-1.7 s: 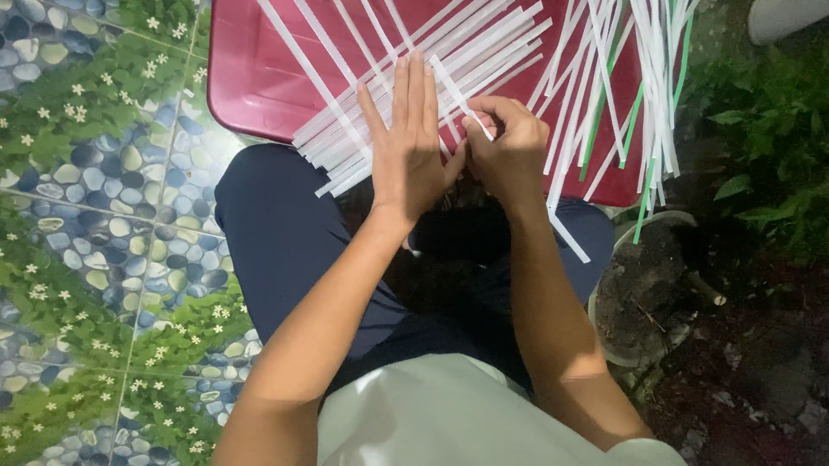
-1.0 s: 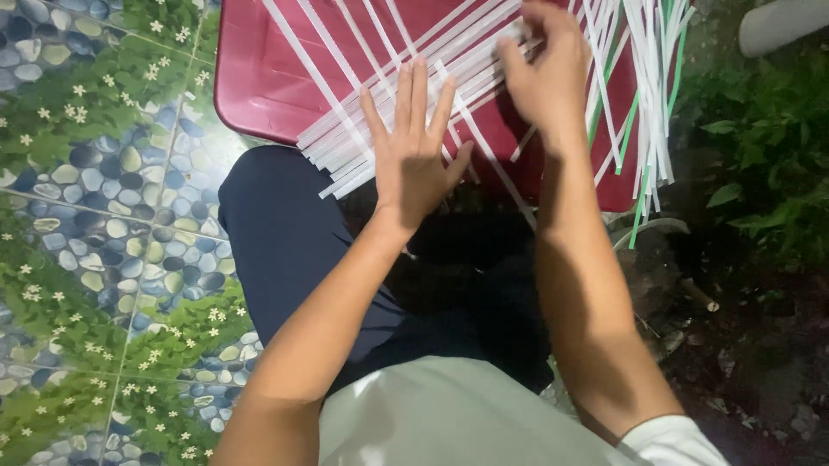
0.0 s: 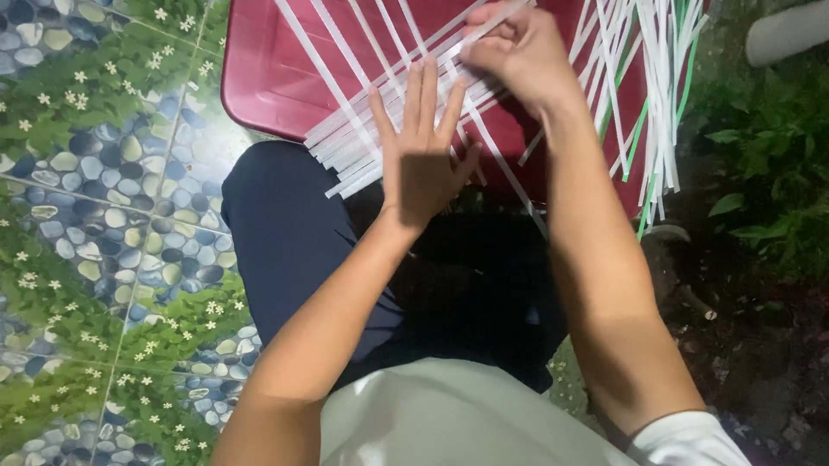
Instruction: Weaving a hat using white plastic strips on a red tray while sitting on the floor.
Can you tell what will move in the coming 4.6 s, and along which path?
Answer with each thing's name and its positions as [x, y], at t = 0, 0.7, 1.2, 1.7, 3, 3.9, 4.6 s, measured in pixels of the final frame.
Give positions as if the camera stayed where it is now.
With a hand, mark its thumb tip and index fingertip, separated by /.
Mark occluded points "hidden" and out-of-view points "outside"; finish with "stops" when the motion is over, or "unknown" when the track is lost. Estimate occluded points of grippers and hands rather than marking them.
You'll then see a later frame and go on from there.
white plastic weaving strip: [497, 155] [496, 160] [500, 156] [498, 153] [499, 133] stops
left hand: [484, 139]/[460, 74] [484, 141]/[460, 75] [487, 138]/[476, 81] [483, 138]/[472, 83] [474, 134]/[467, 90] [479, 135]/[467, 86] [480, 136]/[472, 80]
right hand: [463, 56]/[466, 26] [449, 70]/[465, 30] [462, 55]/[493, 46] [452, 64]/[482, 62] [458, 75]/[452, 68] [455, 71]/[454, 66] [517, 165]/[512, 163]

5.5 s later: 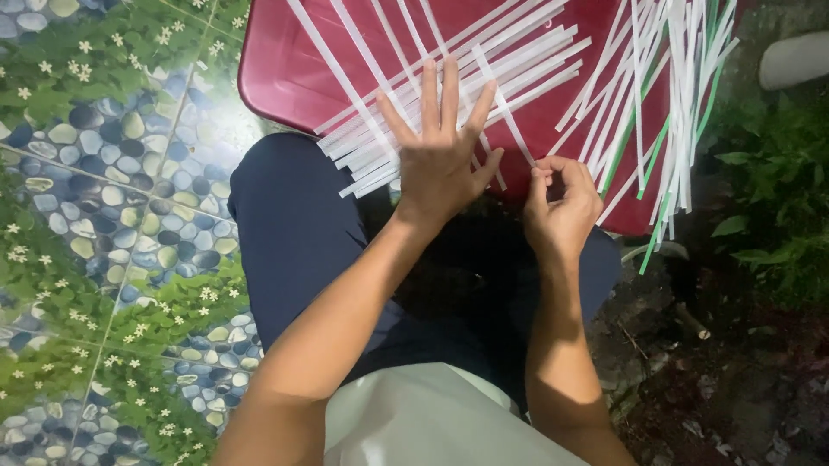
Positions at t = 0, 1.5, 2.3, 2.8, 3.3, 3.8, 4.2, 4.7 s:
white plastic weaving strip: [519, 140] [499, 122] [505, 138] stops
white plastic cross strip: [418, 67] [418, 67] [418, 67] [422, 46] [421, 45] [419, 42] [443, 38] [442, 50]
right hand: [545, 170]/[534, 168] [517, 147]/[505, 132] [517, 4]/outside outside [448, 30]/outside [468, 32]/outside outside/[474, 13] [465, 5]/outside

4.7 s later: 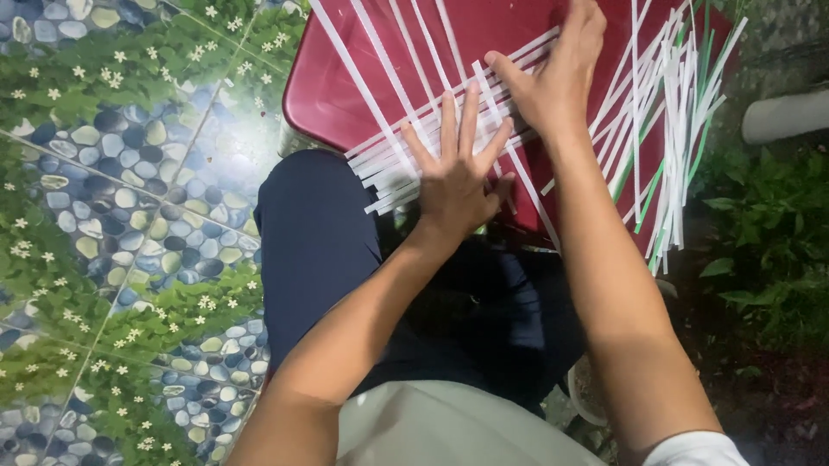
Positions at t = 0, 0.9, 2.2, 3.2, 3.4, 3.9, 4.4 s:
white plastic weaving strip: [517, 163] [514, 153] [493, 121] [505, 125] [509, 120] [502, 103] [494, 96]
left hand: [517, 165]/[512, 118] [512, 170]/[509, 117] [517, 162]/[500, 116] [492, 102]/[473, 39] [492, 109]/[487, 46] [489, 102]/[482, 40] [484, 100]/[479, 40]
right hand: [490, 50]/outside [528, 156]/[520, 131] [522, 161]/[512, 146] [528, 171]/[531, 160] [529, 160]/[529, 153] [520, 120]/[522, 106] [482, 120]/[506, 55]

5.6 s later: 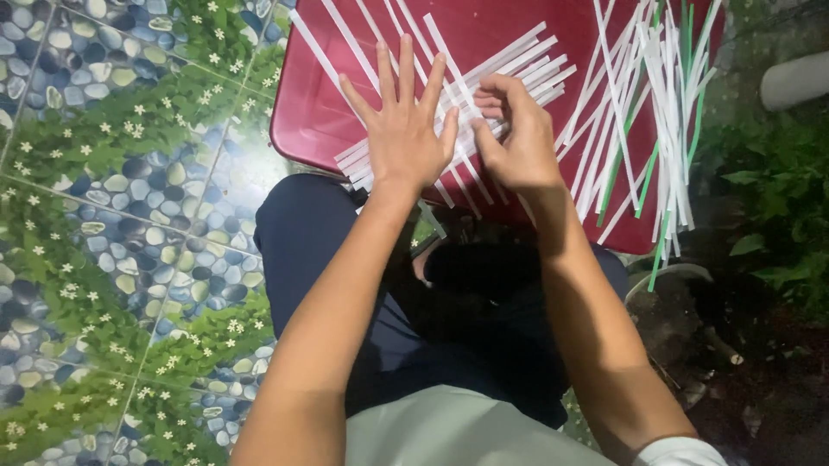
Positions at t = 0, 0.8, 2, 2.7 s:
white plastic weaving strip: [474, 111] [489, 122] [495, 109] [499, 101]
left hand: [457, 106]/[442, 49] [460, 105]/[451, 49] [468, 101]/[463, 46] [477, 101]/[475, 43]
right hand: [476, 120]/[481, 82] [563, 156]/[575, 142] [518, 170]/[515, 173] [519, 160]/[516, 148]

